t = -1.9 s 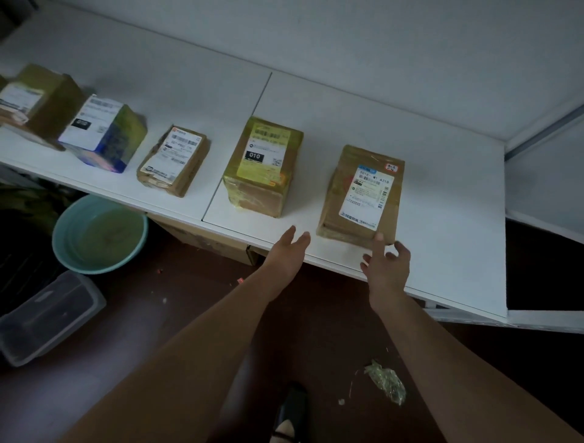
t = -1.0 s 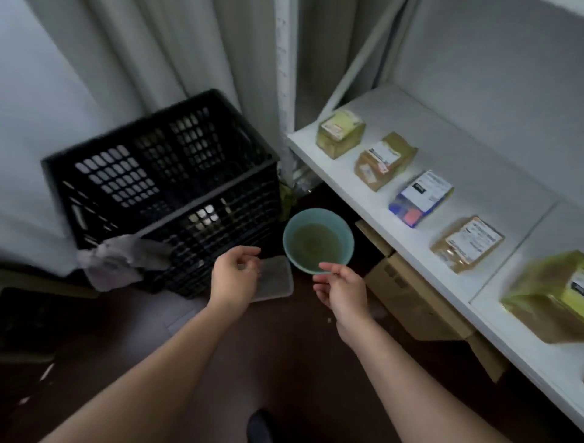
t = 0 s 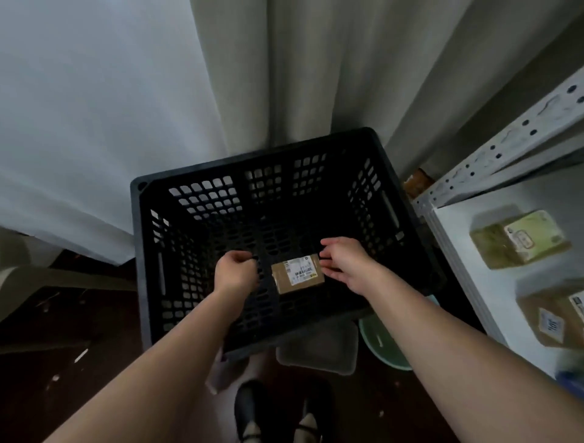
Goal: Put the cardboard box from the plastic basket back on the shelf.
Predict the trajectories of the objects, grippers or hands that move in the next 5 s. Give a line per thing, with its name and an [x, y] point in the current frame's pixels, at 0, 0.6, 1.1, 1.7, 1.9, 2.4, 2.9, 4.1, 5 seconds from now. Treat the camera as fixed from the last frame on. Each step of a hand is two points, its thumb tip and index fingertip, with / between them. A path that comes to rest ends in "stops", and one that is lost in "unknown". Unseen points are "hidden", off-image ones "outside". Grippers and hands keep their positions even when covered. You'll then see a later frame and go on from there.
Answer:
small brown cardboard box with white label: [297, 273] [296, 271] [297, 235] [348, 270] [370, 304] outside outside outside outside
left hand: [250, 261]/[250, 255] [272, 265]/[271, 269] [269, 219]/[272, 235] [326, 263]/[312, 262] [343, 299]/[334, 286] outside/[423, 429] outside outside outside
right hand: [327, 252]/[319, 243] [310, 258]/[311, 264] [321, 215]/[322, 229] [386, 267]/[389, 251] [396, 303]/[419, 276] [503, 434]/[498, 420] outside outside outside

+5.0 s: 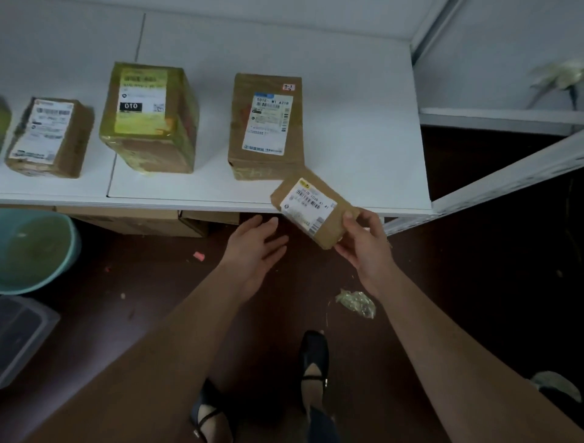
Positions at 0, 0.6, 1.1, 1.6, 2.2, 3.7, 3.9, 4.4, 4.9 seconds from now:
small brown cardboard box with white label: [314, 207] [351, 150] [352, 144] [355, 138] [349, 133] stops
left hand: [277, 223]/[266, 217] [349, 196]/[356, 171] [351, 189]/[355, 161] [356, 184]/[357, 154] [314, 200]/[297, 177] outside outside outside outside
right hand: [342, 214]/[345, 213] [358, 174]/[360, 178] [370, 176]/[372, 158] [371, 171]/[373, 152] [369, 188]/[369, 167] outside outside outside outside

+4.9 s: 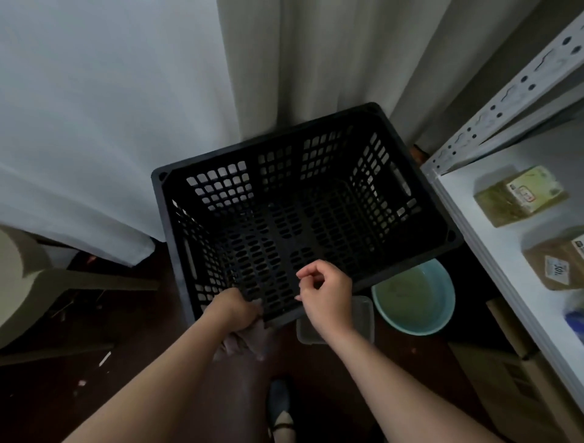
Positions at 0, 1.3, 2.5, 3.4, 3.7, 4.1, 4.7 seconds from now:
left hand: [264, 300]/[252, 311] outside unknown
right hand: [309, 278]/[298, 279] outside unknown

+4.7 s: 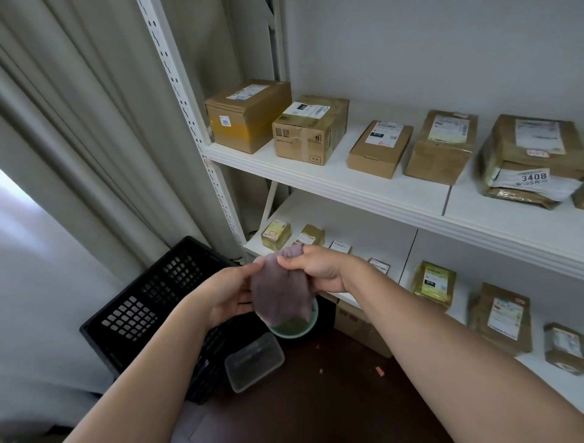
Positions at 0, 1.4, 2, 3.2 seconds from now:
mauve cloth: [283, 288] [281, 284] [260, 296] [257, 366]
left hand: [263, 261]/[273, 275] [254, 271]/[255, 297] [241, 300]/[246, 295] [246, 374]/[248, 367]
right hand: [276, 260]/[265, 268] [275, 251]/[283, 253] [281, 276]/[281, 261] [269, 362]/[264, 357]

